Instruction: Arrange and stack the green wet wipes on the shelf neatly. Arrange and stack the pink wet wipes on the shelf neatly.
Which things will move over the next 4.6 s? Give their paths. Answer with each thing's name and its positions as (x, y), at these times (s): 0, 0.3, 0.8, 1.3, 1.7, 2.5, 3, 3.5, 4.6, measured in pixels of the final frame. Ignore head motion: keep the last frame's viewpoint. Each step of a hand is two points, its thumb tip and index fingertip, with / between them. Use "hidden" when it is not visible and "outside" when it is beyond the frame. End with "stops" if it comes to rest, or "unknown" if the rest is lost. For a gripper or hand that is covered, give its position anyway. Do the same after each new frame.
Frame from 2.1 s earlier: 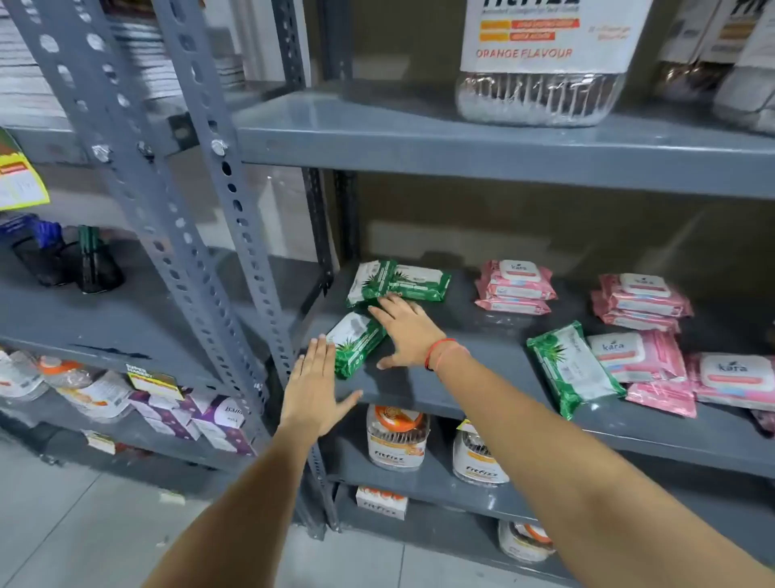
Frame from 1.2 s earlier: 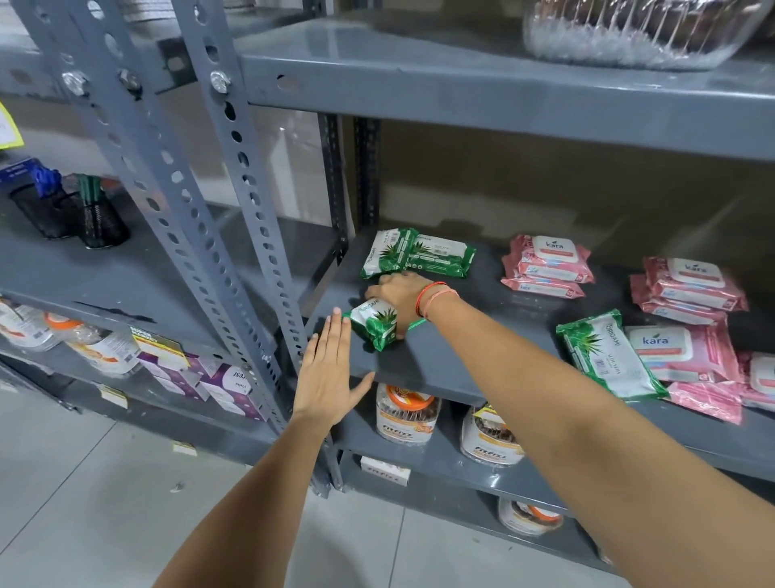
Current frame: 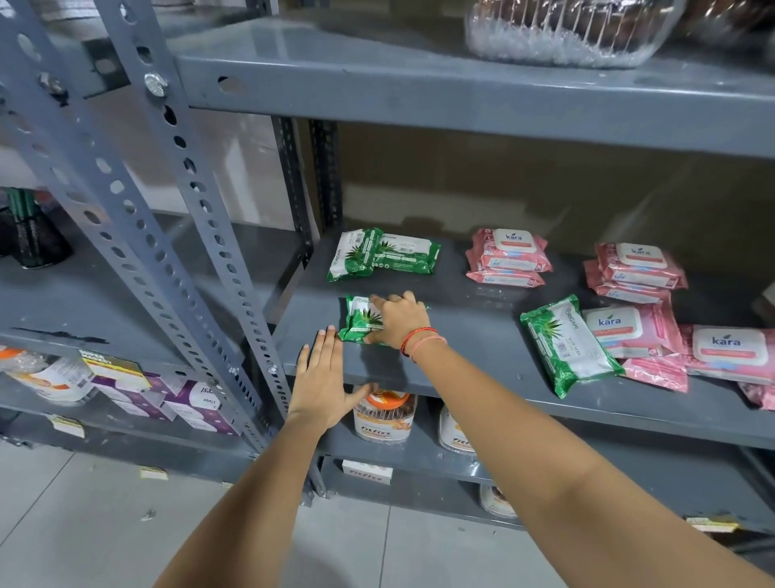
green wet wipes pack: (373, 320) (372, 320) (383, 336) stops
green wet wipes pack: (569, 344) (569, 344) (578, 350) (509, 309) (387, 297) (384, 309) (380, 307) (388, 308) (388, 308)
pink Kara wipes pack: (626, 329) (626, 329) (626, 329) (626, 329) (626, 329) (626, 329) (626, 329) (626, 329) (554, 328)
left hand: (373, 381)/(334, 332) (375, 381)/(334, 332) (376, 383)/(330, 333) (378, 383)/(331, 332) (377, 381)/(330, 331) (375, 380)/(331, 330) (372, 380)/(327, 333) (462, 394)/(437, 340) (474, 394)/(459, 346)
right hand: (364, 337)/(373, 294) (365, 329)/(376, 289) (524, 336)/(553, 310) (483, 319)/(523, 294) (368, 307)/(405, 288) (391, 329)/(379, 281) (384, 334)/(374, 285) (459, 314)/(469, 269) (534, 342)/(566, 311)

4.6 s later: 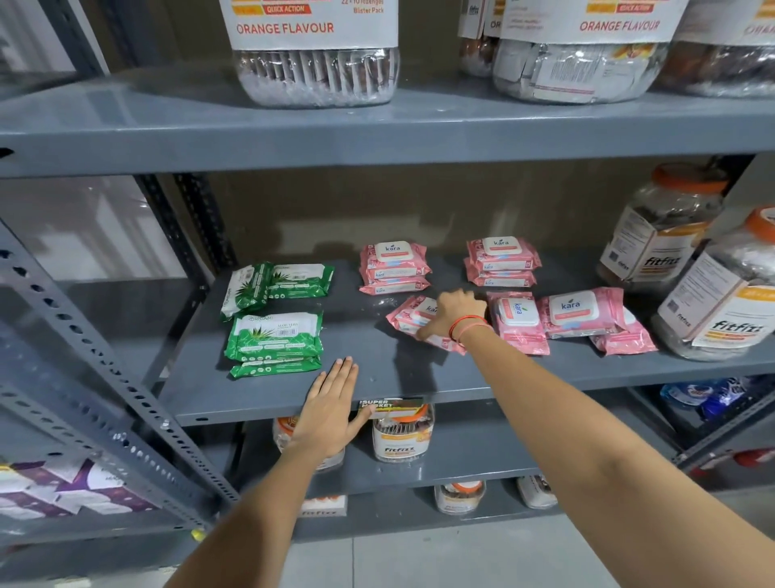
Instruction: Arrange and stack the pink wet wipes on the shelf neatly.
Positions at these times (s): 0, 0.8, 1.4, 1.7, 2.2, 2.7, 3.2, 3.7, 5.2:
pink Kara wipes pack: (427, 323) (410, 337) (405, 336) (407, 335) (413, 346) stops
pink Kara wipes pack: (518, 321) (518, 321) (518, 321) (518, 321) (518, 321) (511, 317) (426, 298) (411, 311) (410, 320)
left hand: (372, 400)/(353, 358) (371, 398)/(353, 358) (372, 397)/(353, 358) (378, 395)/(356, 355) (383, 400)/(358, 353) (384, 400)/(358, 353) (380, 395)/(358, 353) (378, 395)/(358, 354) (383, 389)/(352, 348)
right hand: (418, 339)/(443, 306) (406, 359)/(412, 323) (418, 358)/(399, 315) (413, 361)/(400, 312) (444, 306)/(469, 292) (484, 324)/(531, 315) (414, 307)/(445, 304) (394, 312)/(434, 297) (415, 345)/(410, 283)

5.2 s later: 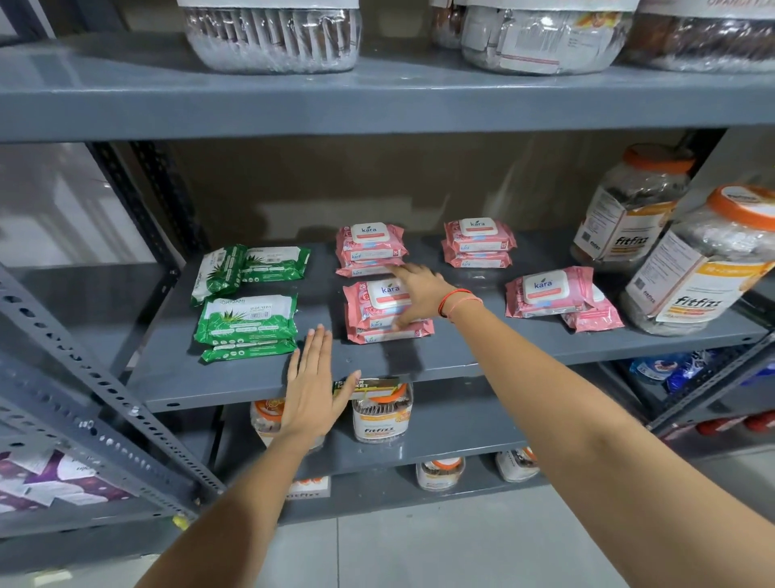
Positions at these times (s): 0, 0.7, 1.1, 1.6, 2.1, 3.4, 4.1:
pink Kara wipes pack: (549, 291) (551, 291) (549, 292) (512, 301) (513, 303) stops
pink Kara wipes pack: (593, 314) (593, 314) (593, 314) (593, 314) (593, 314) (576, 296) (525, 283)
left hand: (358, 369)/(326, 330) (473, 369)/(464, 333) (471, 367)/(462, 335) (468, 367)/(463, 335) (467, 367)/(462, 335) (474, 375)/(464, 337) (480, 384)/(464, 337)
right hand: (391, 326)/(386, 264) (512, 311)/(521, 270) (542, 318)/(544, 277) (487, 318)/(517, 286) (512, 322)/(497, 283) (556, 304)/(598, 292) (511, 294)/(546, 278)

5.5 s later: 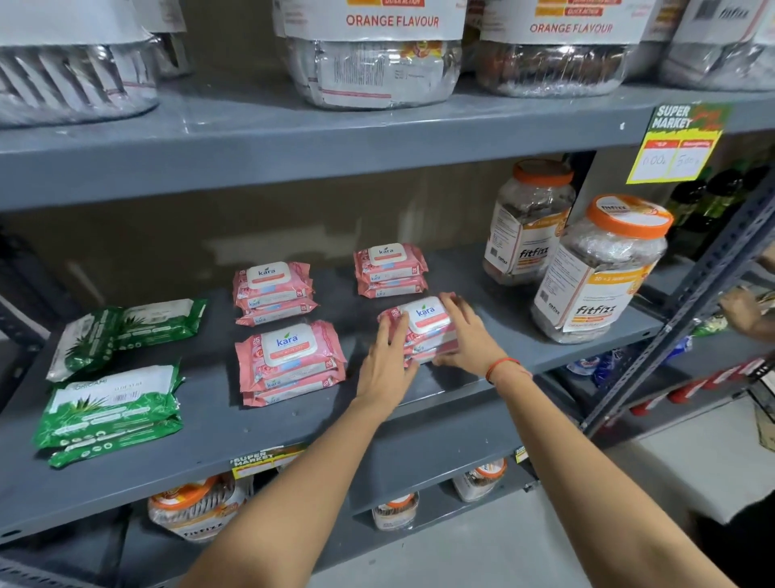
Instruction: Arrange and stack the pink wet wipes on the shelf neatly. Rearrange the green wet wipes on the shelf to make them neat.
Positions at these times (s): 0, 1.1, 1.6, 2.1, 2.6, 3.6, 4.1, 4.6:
pink Kara wipes pack: (294, 388) (296, 382) (286, 389) (287, 386) (263, 392) stops
left hand: (415, 358)/(402, 311) (296, 376)/(269, 339) (270, 388)/(270, 346) (258, 387)/(255, 339) (92, 451)/(70, 406) (84, 480)/(3, 440) (96, 500)/(38, 455) (95, 497)/(41, 456)
right hand: (432, 362)/(445, 296) (306, 390)/(310, 320) (302, 379)/(296, 331) (300, 384)/(306, 325) (142, 432)/(133, 367) (85, 414)/(105, 348) (97, 361)/(62, 339) (92, 350)/(62, 343)

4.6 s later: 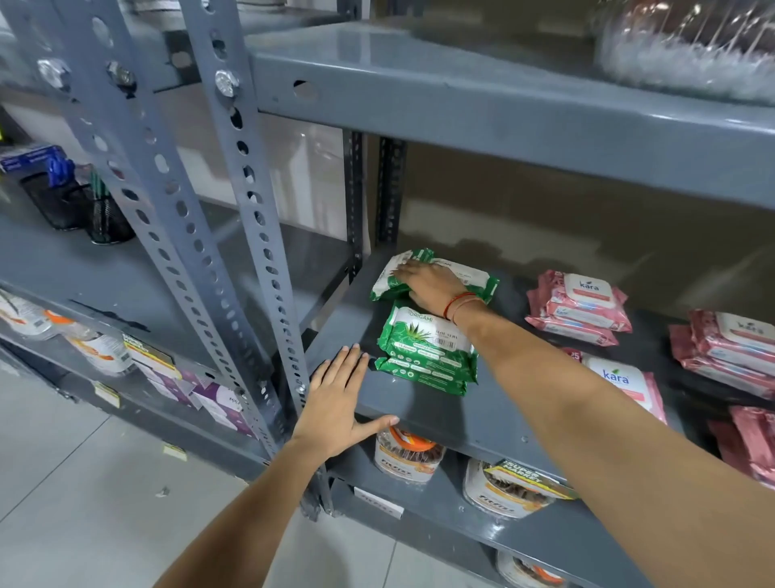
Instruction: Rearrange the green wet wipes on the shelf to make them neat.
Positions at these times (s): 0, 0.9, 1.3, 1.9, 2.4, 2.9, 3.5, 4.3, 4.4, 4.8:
green wet wipes pack: (401, 274) (452, 267) (451, 267) (448, 266) (445, 267) (441, 267) (452, 266) stops
left hand: (395, 414)/(363, 351) (395, 414)/(363, 351) (395, 414)/(363, 352) (397, 415)/(364, 354) (395, 418)/(364, 366) (397, 418)/(364, 365) (398, 415)/(364, 362) (395, 414)/(361, 353) (395, 414)/(361, 352) (412, 436)/(373, 369)
right hand: (415, 284)/(396, 268) (460, 301)/(460, 264) (461, 286)/(450, 256) (436, 277)/(457, 265) (427, 293)/(449, 247) (432, 293)/(448, 250) (416, 286)/(438, 258) (402, 372)/(415, 322) (402, 372)/(415, 321) (442, 383)/(467, 334)

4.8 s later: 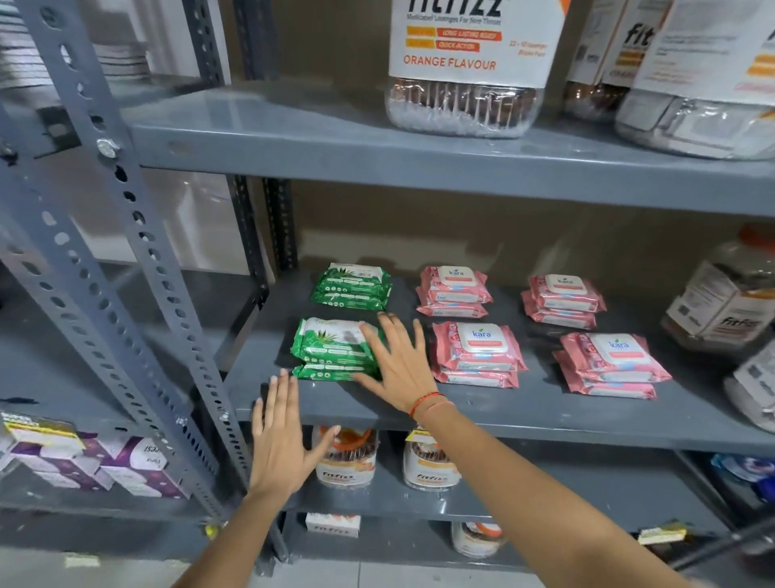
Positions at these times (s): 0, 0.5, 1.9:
left hand: (337, 425)/(292, 378) (438, 450)/(408, 393) (536, 467)/(514, 410)
right hand: (354, 374)/(368, 328) (448, 383)/(469, 334) (566, 387)/(597, 341)

